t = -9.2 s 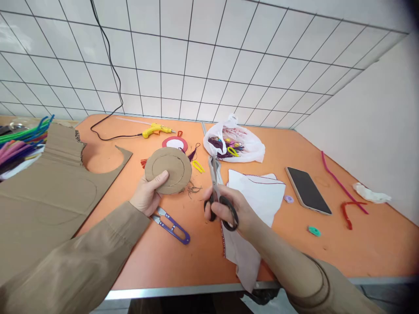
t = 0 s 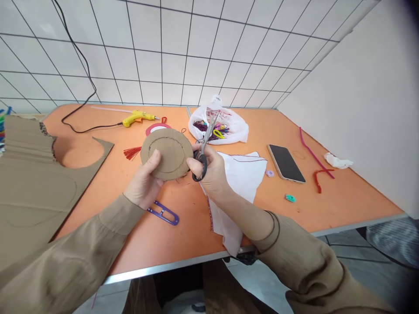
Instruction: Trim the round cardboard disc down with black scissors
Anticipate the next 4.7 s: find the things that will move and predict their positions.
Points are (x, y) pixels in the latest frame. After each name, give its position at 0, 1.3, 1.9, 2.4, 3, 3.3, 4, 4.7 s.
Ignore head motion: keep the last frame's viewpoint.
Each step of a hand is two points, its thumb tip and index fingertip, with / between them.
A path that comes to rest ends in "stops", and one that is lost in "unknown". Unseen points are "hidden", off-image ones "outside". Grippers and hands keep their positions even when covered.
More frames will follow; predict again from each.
round cardboard disc: (167, 154) (148, 147) (150, 148) (154, 151) (172, 160) (172, 165) (171, 160) (173, 175)
black-handled scissors: (203, 150) (185, 184) (186, 182) (198, 166) (202, 159) (204, 159) (207, 158) (203, 160)
left hand: (161, 147)/(170, 140) (144, 142)/(145, 137) (145, 144)/(147, 139) (151, 146)/(153, 141) (162, 152)/(172, 149) (165, 158)/(170, 156) (171, 167)/(172, 154) (172, 162)/(177, 162)
right hand: (186, 158)/(189, 153) (182, 190)/(177, 199) (183, 188)/(176, 197) (189, 170)/(187, 170) (189, 171)/(190, 166) (190, 170)/(192, 164) (191, 164)/(194, 157) (189, 172)/(190, 162)

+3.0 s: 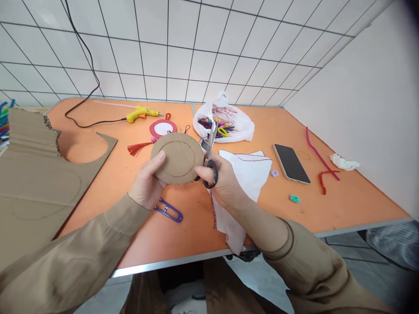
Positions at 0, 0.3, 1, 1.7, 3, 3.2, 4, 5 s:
round cardboard disc: (177, 158) (177, 163) (177, 158) (178, 173) (178, 163) (178, 164) (163, 152) (157, 153)
black-handled scissors: (209, 157) (210, 158) (214, 156) (210, 158) (209, 163) (210, 164) (209, 163) (191, 182)
left hand: (168, 150)/(177, 146) (171, 156)/(176, 154) (177, 165)/(178, 151) (178, 160)/(183, 159) (175, 155)/(177, 150) (175, 155)/(177, 152) (155, 146)/(158, 140) (156, 154)/(151, 140)
right hand: (195, 169)/(196, 164) (196, 168)/(198, 162) (197, 162)/(200, 155) (195, 170)/(196, 160) (192, 176)/(195, 161) (192, 177)/(196, 161) (199, 168)/(195, 166) (186, 194)/(181, 192)

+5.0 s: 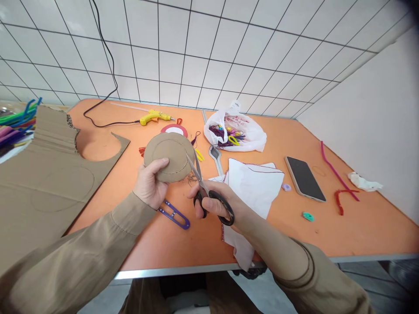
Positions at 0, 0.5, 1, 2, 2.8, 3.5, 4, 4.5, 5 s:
black-handled scissors: (204, 189) (205, 186) (209, 184) (211, 185) (208, 186) (207, 186) (207, 186) (211, 186) (211, 186)
left hand: (169, 157)/(164, 144) (166, 150)/(165, 143) (170, 152)/(168, 145) (164, 149)/(162, 142) (167, 152)/(167, 145) (169, 154)/(167, 145) stops
right hand: (200, 201)/(192, 198) (193, 217)/(187, 190) (204, 204)/(200, 188) (213, 195)/(202, 194) (200, 197)/(200, 192) (198, 201)/(200, 193) (198, 200)/(200, 193) (210, 195)/(202, 193) (202, 200)/(203, 192)

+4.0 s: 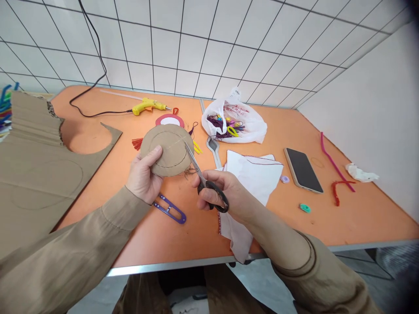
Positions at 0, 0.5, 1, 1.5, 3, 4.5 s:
round cardboard disc: (167, 150) (168, 150) (169, 151) (169, 151) (174, 155) (173, 156)
left hand: (163, 145)/(162, 136) (164, 145)/(162, 135) (165, 146)/(163, 135) (165, 146)/(163, 135) (171, 150)/(170, 143) (170, 150)/(169, 144)
right hand: (193, 195)/(195, 187) (205, 190)/(198, 187) (198, 195)/(199, 186) (197, 194)/(199, 188) (202, 197)/(201, 187) (207, 196)/(204, 189)

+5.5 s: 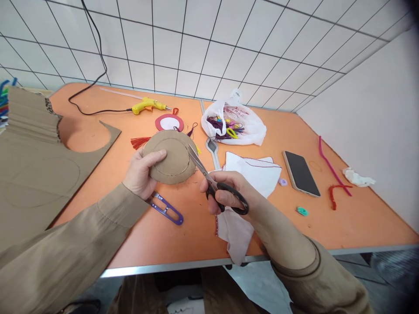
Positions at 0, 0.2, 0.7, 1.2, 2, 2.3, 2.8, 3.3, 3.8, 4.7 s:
right hand: (213, 195)/(203, 192) (212, 196)/(204, 191) (206, 200)/(203, 191) (206, 194)/(203, 189) (201, 199)/(203, 190) (200, 201)/(203, 191) (209, 196)/(204, 192) (203, 202)/(204, 193) (203, 201)/(206, 194) (214, 196)/(205, 193)

